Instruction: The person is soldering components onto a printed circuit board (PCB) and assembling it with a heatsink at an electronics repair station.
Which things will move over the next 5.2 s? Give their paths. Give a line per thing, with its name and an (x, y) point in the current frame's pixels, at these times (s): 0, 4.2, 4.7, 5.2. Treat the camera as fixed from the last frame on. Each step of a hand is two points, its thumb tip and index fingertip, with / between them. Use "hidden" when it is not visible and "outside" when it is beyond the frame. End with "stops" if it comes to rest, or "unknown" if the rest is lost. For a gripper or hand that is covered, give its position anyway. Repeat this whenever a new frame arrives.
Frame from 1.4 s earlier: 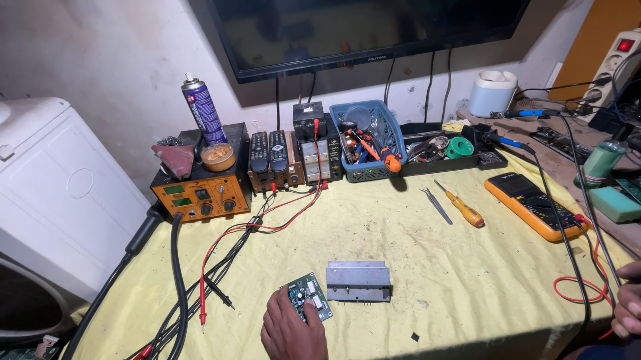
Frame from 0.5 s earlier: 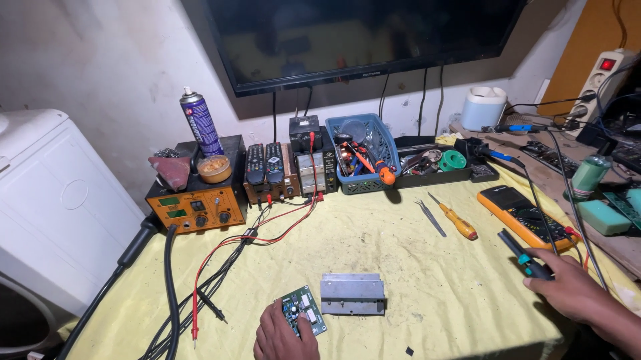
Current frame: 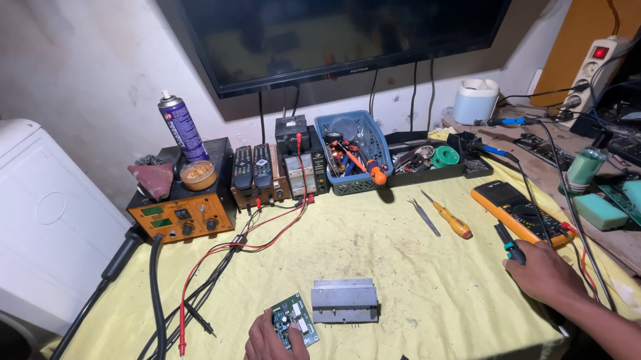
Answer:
black and teal electric desoldering pump: (519, 258) (526, 272) stops

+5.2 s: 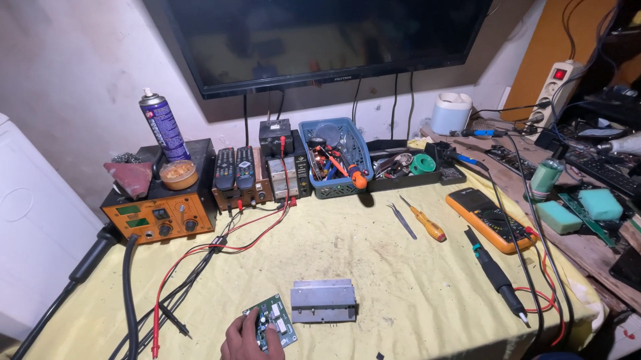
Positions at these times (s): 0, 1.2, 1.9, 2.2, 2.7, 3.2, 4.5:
aluminium heatsink with transistors: (324, 301) (326, 303) (359, 257) (365, 259) (363, 276) (371, 284) (369, 296)
left hand: (271, 326)/(255, 310) (269, 329)/(258, 318) (268, 324)/(256, 316) (322, 300)/(303, 286) (358, 302)/(352, 288) (364, 311)/(356, 293) (358, 322)/(352, 298)
right hand: outside/(580, 354) (347, 307)/(347, 297) (380, 276)/(373, 276) (386, 296)/(369, 288) (387, 306)/(374, 301) (377, 297)/(377, 307) (381, 317)/(383, 328)

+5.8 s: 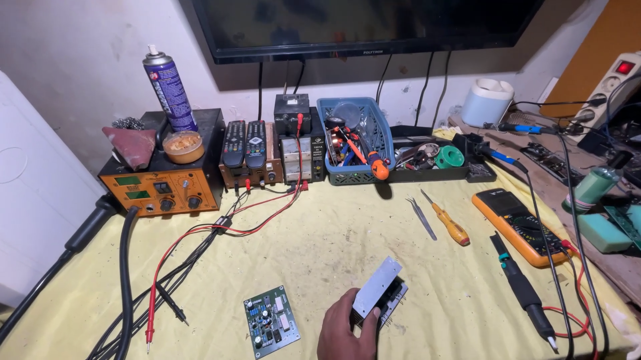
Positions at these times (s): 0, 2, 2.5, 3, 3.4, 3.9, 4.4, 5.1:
left hand: (375, 311)/(363, 292) (374, 304)/(359, 292) (371, 314)/(344, 279) (361, 330)/(345, 293) (296, 344)/(253, 297) (285, 350)/(252, 292) (289, 346)/(253, 295) (285, 349)/(248, 289)

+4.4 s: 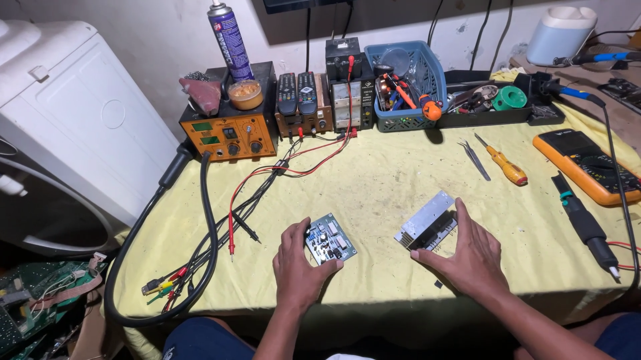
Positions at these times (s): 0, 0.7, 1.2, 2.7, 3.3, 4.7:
small green circuit board: (327, 241) (329, 239) (347, 231) (377, 216) (380, 216) (357, 232)
left hand: (342, 261)/(309, 220) (340, 261)/(306, 213) (356, 247)/(316, 207) (390, 240)/(354, 195) (384, 237)/(354, 198) (340, 246)/(369, 231)

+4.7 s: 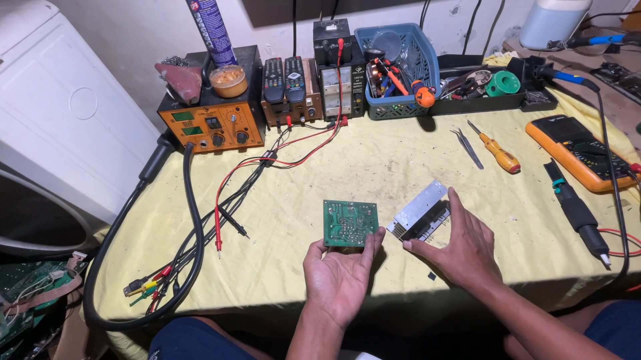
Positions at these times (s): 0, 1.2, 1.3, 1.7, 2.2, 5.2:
left hand: (333, 238)/(362, 221) (313, 228)/(326, 251) (313, 227)/(325, 250) (343, 232)/(342, 238) (342, 235)/(328, 232) unknown
right hand: (406, 243)/(453, 189) (406, 241)/(452, 188) (406, 241)/(452, 187) (405, 240)/(452, 187) (407, 241)/(451, 187) (446, 115)/(438, 103)

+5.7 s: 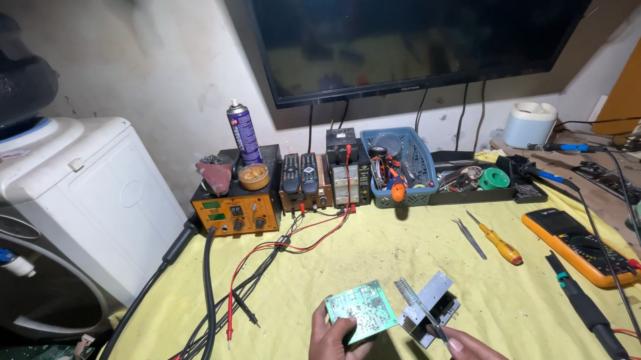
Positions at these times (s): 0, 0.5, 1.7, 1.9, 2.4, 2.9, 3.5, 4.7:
small green circuit board: (361, 311) (370, 299) (382, 309) (385, 308) (380, 295) (385, 289) (400, 304) (386, 294)
toothbrush: (429, 316) hidden (409, 311) (420, 302) (423, 303) (400, 333) (427, 287) (443, 294)
left hand: (356, 321)/(337, 302) (341, 286)/(353, 271) (336, 288)/(374, 278) (338, 286)/(375, 277) (336, 283)/(363, 269) (340, 277)/(368, 264) (357, 283)/(385, 270) (341, 280)/(370, 266)

